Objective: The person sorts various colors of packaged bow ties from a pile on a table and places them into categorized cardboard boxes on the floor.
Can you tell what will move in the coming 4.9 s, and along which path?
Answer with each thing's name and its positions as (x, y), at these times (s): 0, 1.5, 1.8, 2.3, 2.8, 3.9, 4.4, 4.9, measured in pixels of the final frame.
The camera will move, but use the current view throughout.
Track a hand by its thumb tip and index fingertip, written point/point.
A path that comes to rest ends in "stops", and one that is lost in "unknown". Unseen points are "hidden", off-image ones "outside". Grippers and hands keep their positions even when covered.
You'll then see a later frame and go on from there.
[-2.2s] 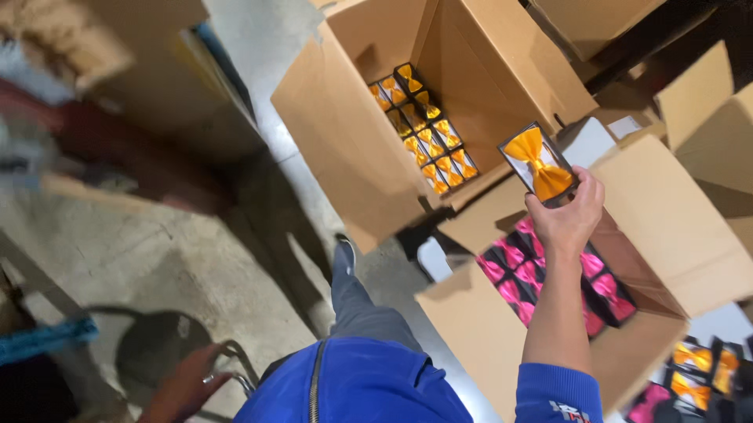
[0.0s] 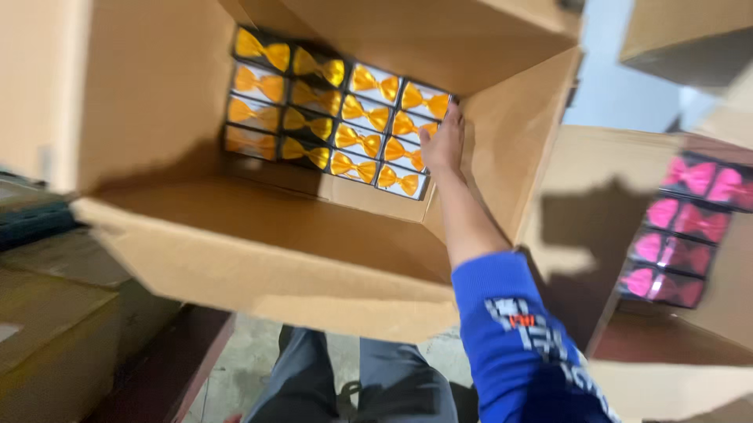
right hand: (426, 129)/(454, 103) outside outside outside outside outside outside outside

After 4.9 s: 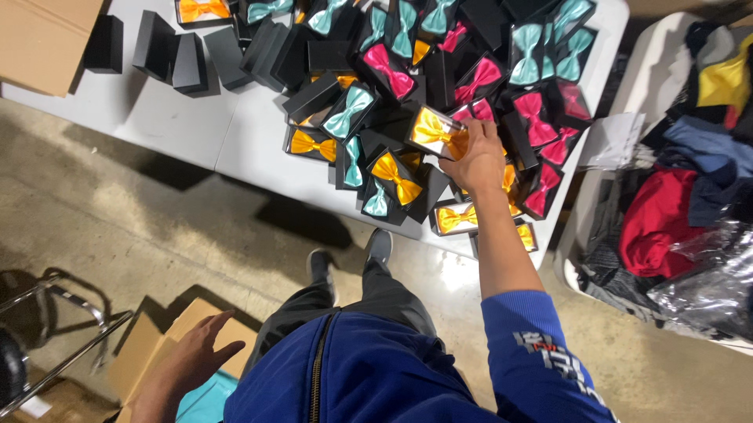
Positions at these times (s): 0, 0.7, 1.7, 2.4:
orange bow tie in white-lined box: (439, 135) (186, 107) outside outside
left hand: (243, 345)/(232, 312) (167, 370)/(154, 342) (28, 374)/(14, 367) outside
right hand: (441, 165)/(461, 127) (209, 162)/(168, 92) outside outside

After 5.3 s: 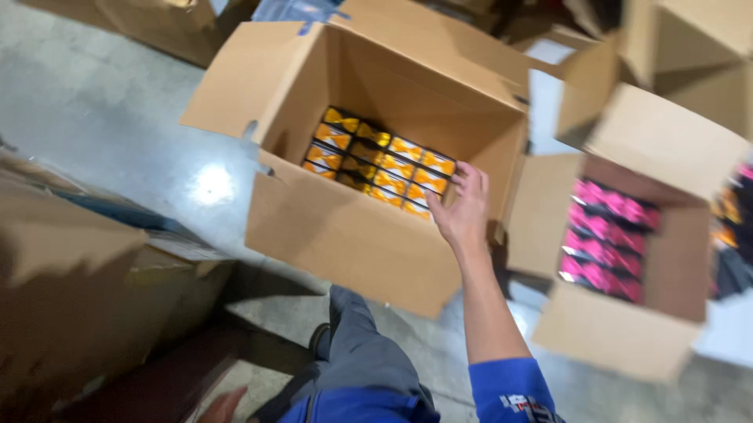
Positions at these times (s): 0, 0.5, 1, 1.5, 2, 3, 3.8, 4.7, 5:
left hand: outside/(246, 394) (319, 415)/(322, 372) outside/(509, 415) outside outside outside outside outside outside
right hand: (429, 197)/(458, 167) outside outside outside outside outside outside outside outside

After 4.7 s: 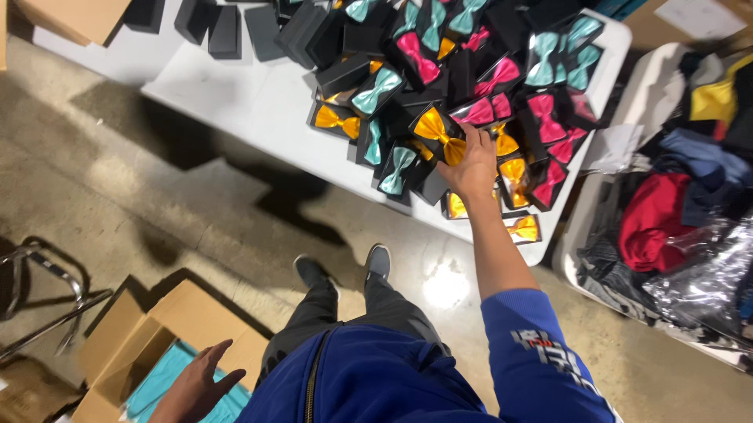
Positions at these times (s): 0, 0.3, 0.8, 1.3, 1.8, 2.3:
gold bow tie in black box: (441, 135) (444, 111) (215, 40) outside outside outside
left hand: (245, 374)/(230, 342) (237, 340)/(226, 306) (170, 349)/(155, 324) (146, 347)/(125, 332) (51, 301)/(41, 296) outside
right hand: (439, 166)/(462, 128) (446, 147)/(471, 93) (236, 96)/(207, 9) outside outside outside

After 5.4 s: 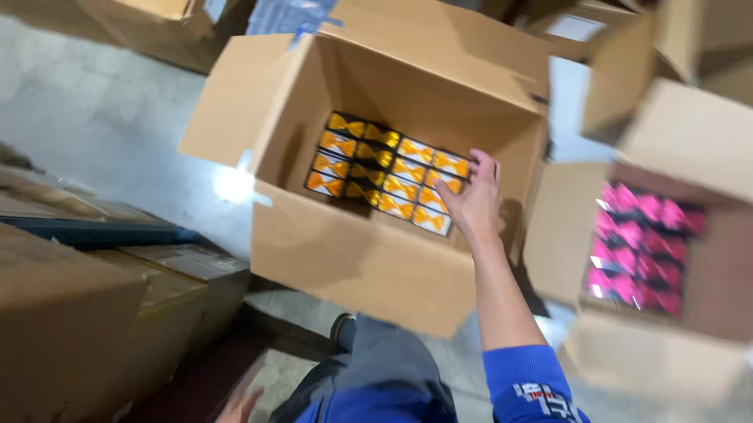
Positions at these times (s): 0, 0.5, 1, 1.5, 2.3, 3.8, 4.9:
right hand: (438, 183)/(471, 152) outside outside outside outside outside outside

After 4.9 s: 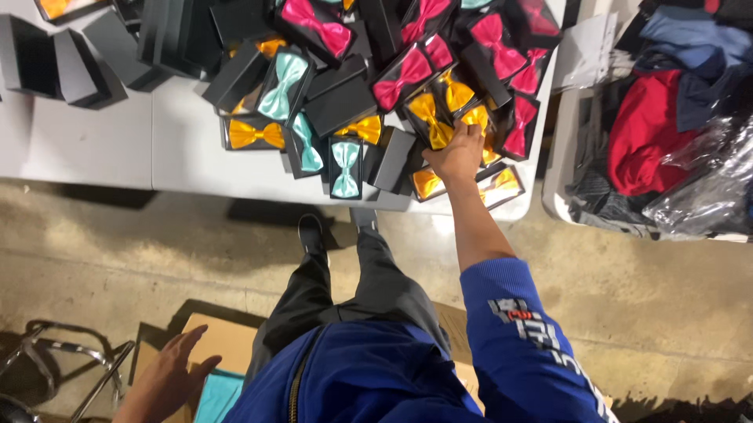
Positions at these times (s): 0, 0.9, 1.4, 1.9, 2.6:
gold bow tie in black box: (431, 120) (285, 89) outside outside outside
left hand: (220, 363)/(206, 325) (228, 377)/(203, 352) outside/(177, 422) (124, 422)/(107, 418) outside
right hand: (425, 152)/(459, 122) (330, 160)/(330, 56) outside outside outside

